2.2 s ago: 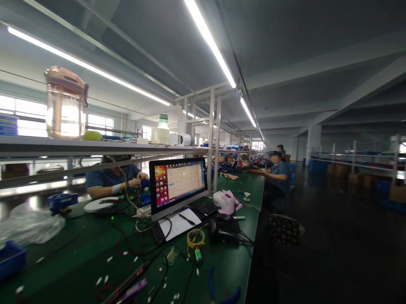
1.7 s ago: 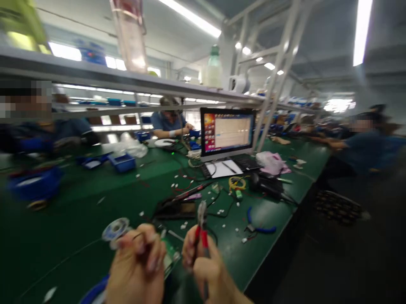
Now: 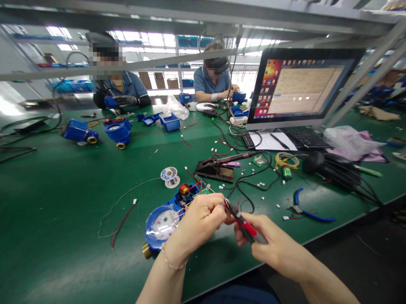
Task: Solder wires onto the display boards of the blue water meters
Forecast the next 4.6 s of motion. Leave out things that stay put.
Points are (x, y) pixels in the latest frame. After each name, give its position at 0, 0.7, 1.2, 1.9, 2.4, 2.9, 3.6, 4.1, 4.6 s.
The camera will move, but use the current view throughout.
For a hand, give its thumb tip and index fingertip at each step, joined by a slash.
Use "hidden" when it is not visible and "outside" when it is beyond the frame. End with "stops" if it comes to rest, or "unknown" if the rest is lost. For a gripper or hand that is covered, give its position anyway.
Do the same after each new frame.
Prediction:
red-handled wire cutters: (245, 225) (284, 215) (263, 213) (232, 210) (248, 203) (289, 198) stops
black and red soldering iron: (231, 158) (231, 158) (231, 158) (231, 158) (231, 158) (231, 158) (287, 163) (254, 178) (269, 178)
right hand: (257, 250)/(239, 242) (247, 222)/(243, 215) unknown

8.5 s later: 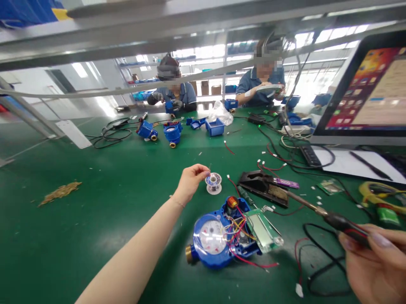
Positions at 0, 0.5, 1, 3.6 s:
black and red soldering iron: (346, 226) (297, 203) (296, 204) outside
solder wire on white spool: (213, 182) (218, 187) (219, 187) (227, 189)
left hand: (209, 172)/(208, 173) (237, 182)/(233, 183) (234, 183)/(236, 184) unknown
right hand: (358, 226)/(367, 232) (288, 197)/(288, 196) (283, 198)/(285, 195) outside

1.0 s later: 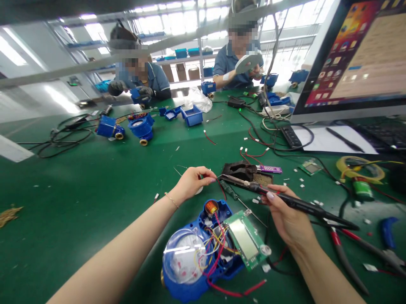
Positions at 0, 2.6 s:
black and red soldering iron: (282, 198) outside
solder wire on white spool: (198, 187) (199, 198)
right hand: (268, 194)/(270, 188) outside

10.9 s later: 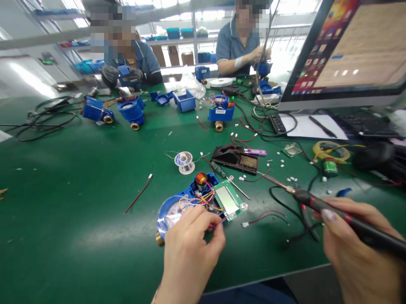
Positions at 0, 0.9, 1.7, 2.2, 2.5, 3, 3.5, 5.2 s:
black and red soldering iron: hidden (308, 184) (264, 167) (262, 168) (261, 168) (300, 183) (309, 226) (303, 230)
left hand: (214, 221)/(219, 226) (221, 224)/(228, 227) (225, 248)/(234, 249) unknown

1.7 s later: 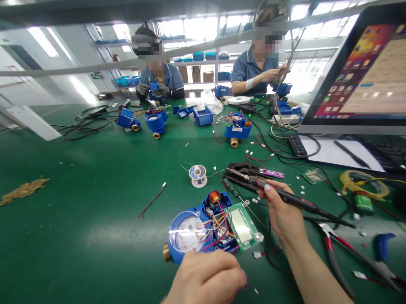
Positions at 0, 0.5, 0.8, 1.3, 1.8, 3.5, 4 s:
black and red soldering iron: (282, 194) (280, 195) (279, 195) (325, 221) (338, 277) (331, 280) (324, 280)
right hand: (265, 186)/(267, 182) (262, 186)/(265, 181) (261, 187)/(265, 182) (318, 213)/(313, 208) (355, 283)/(348, 271) (340, 287)/(350, 283) (335, 285)/(342, 287)

